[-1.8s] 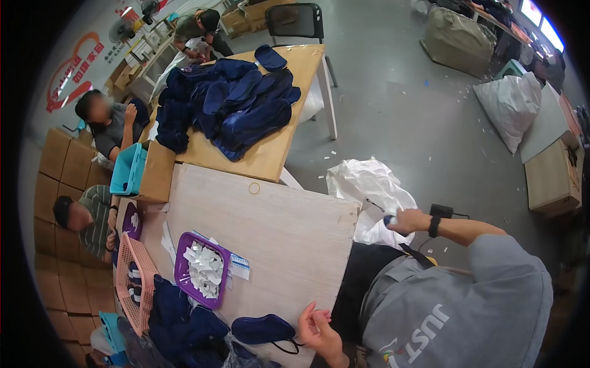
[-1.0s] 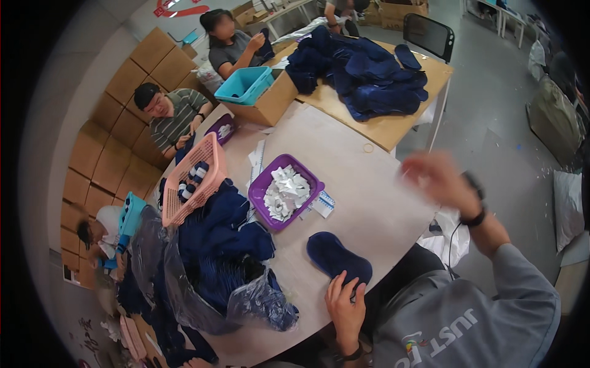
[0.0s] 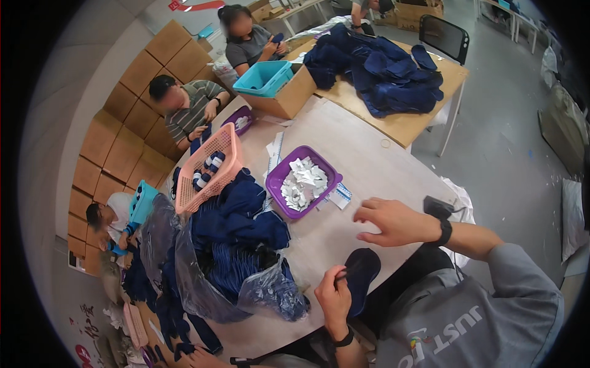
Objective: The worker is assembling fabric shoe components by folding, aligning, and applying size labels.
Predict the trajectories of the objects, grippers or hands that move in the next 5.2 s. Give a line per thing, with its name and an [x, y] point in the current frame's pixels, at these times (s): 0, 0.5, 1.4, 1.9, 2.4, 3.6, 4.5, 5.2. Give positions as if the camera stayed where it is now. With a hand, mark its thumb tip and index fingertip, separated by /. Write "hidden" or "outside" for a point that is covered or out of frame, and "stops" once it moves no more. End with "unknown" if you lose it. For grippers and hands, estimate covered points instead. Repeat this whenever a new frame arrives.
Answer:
navy eye mask with black straps: [360, 278] [413, 302] [381, 258] [372, 259] [374, 257] [346, 267] [350, 263] [374, 265]
left hand: [340, 273]/[340, 268] [421, 296]/[396, 297] [394, 271]/[371, 256] [388, 267]/[377, 263] [376, 264]/[366, 262] [359, 268]/[347, 266] [353, 270]/[346, 268] [379, 274]/[374, 272]
right hand: [363, 244]/[360, 221] [371, 306]/[352, 302] [365, 258]/[359, 246] [361, 258]/[349, 254] [371, 250]/[363, 242] [358, 270]/[363, 261] [360, 272]/[361, 261] [343, 255]/[343, 247]

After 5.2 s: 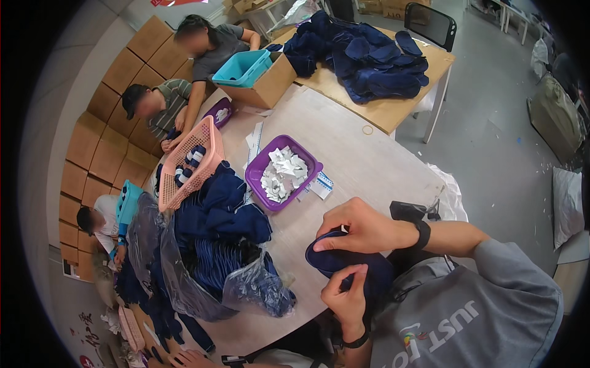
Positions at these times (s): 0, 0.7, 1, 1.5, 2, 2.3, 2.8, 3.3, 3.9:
navy eye mask with black straps: [353, 260] [327, 260] [333, 262] [326, 266] [359, 260] [353, 260] [323, 252] [313, 252] [318, 261]
left hand: [363, 267]/[357, 265] [340, 262]/[335, 261] [343, 261]/[339, 261] [332, 262]/[327, 261] [368, 264]/[361, 266] [364, 264]/[361, 257] [333, 260]/[327, 252] [320, 256]/[318, 253] [324, 263]/[321, 261]
right hand: [321, 250]/[321, 241] [346, 269]/[351, 277] [356, 271]/[354, 276] [379, 295]/[380, 298] [352, 259]/[371, 268] [335, 252]/[350, 255] [329, 226]/[332, 212] [320, 229]/[321, 217] [257, 228]/[257, 221]

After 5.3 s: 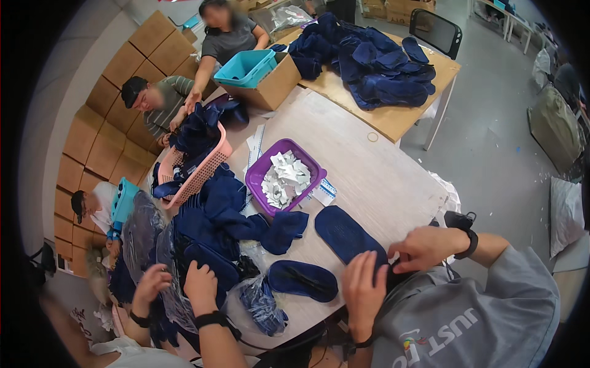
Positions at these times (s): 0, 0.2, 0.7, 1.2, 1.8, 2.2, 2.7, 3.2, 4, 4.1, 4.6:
navy fabric slipper: [352, 241] [348, 238] [349, 244] [343, 241] [343, 240] [343, 238] [345, 239] [349, 243] [354, 251] [354, 253] [370, 246]
left hand: [386, 266]/[373, 254] [394, 270]/[388, 252] [375, 279]/[374, 269] [362, 274]/[358, 271] [362, 276]/[365, 266] [364, 275]/[364, 273] [368, 278]/[368, 273] [384, 278]/[385, 260] [328, 271]/[318, 264] [245, 260]/[237, 260] [210, 252]/[204, 256]
right hand: [399, 271]/[393, 256] [354, 251]/[348, 231] [334, 249]/[318, 220] [375, 269]/[362, 261] [374, 269]/[365, 262] [375, 269]/[364, 262] [378, 267]/[363, 261] [330, 247]/[318, 223] [333, 248]/[318, 222] [334, 254]/[318, 228] [354, 244]/[340, 220]

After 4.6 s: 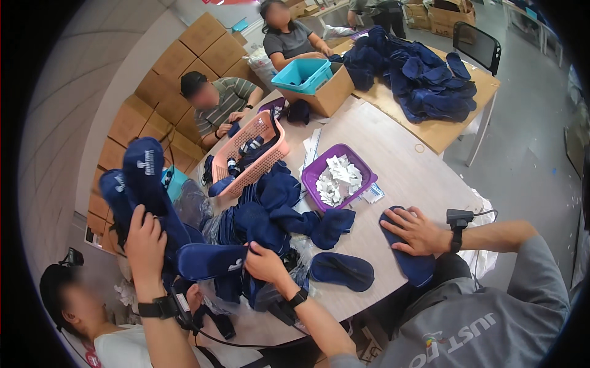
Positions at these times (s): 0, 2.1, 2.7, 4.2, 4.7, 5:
navy fabric slipper: [408, 248] [444, 223] [430, 227] stops
navy fabric slipper: [213, 261] [377, 248] [380, 261] [384, 251] stops
left hand: [259, 240]/[252, 243] [391, 254]/[387, 240] [400, 296]/[390, 285] [400, 294]/[397, 287] [419, 278]/[404, 256] [416, 280]/[407, 261]
right hand: [394, 246]/[384, 222] [428, 225]/[420, 200] [385, 250]/[374, 230] [369, 217]/[379, 211] [369, 226]/[372, 212] [368, 219]/[373, 212]

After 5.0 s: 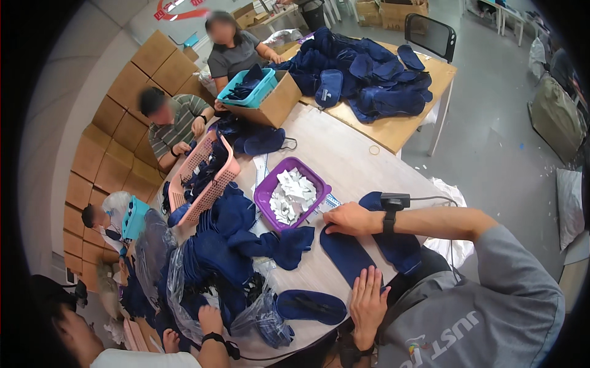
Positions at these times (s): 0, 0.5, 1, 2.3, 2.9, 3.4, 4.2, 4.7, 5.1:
navy fabric slipper: [392, 237] [392, 237] [392, 237] [392, 237] [392, 237] [392, 237] [373, 242] [381, 243] [381, 243]
left hand: [389, 286]/[376, 269] [392, 284]/[374, 267] [375, 287]/[369, 275] [363, 299]/[360, 294] [381, 285]/[362, 273] [392, 291]/[370, 276] [341, 253]/[322, 237] [375, 300]/[366, 286] [367, 296]/[368, 287]
right hand: [327, 233]/[331, 224] [333, 253]/[340, 242] [337, 253]/[341, 244] [366, 253]/[353, 244] [330, 248]/[326, 237] [354, 230]/[351, 213] [342, 211]/[337, 198] [325, 242]/[322, 226] [324, 227]/[323, 220]

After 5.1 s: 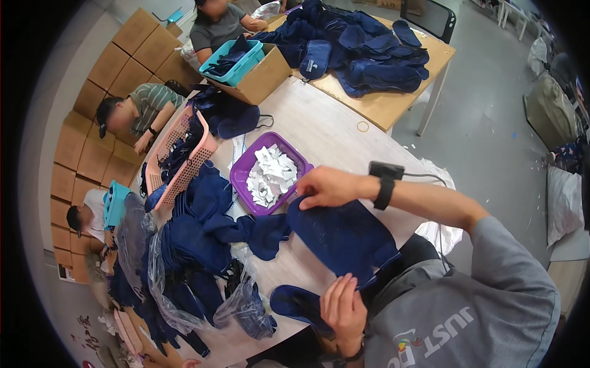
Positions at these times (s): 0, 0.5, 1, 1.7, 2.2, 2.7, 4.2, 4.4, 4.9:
navy fabric slipper: [333, 239] [356, 226] [356, 228] [356, 236] [358, 242] [348, 228] [357, 226] [356, 224] [337, 243]
left hand: [353, 287]/[354, 278] [378, 266]/[379, 257] [382, 271]/[381, 256] [382, 274]/[384, 267] [376, 282]/[378, 271] [336, 219]/[327, 204] [350, 237]/[349, 227] [354, 237]/[348, 227] [350, 269]/[333, 262]
right hand: [305, 210]/[305, 201] [328, 196]/[332, 188] [327, 194]/[329, 188] [332, 201]/[335, 197] [351, 219]/[344, 204] [384, 197]/[385, 187] [360, 220]/[366, 231] [364, 213]/[369, 221] [342, 243]/[343, 235]

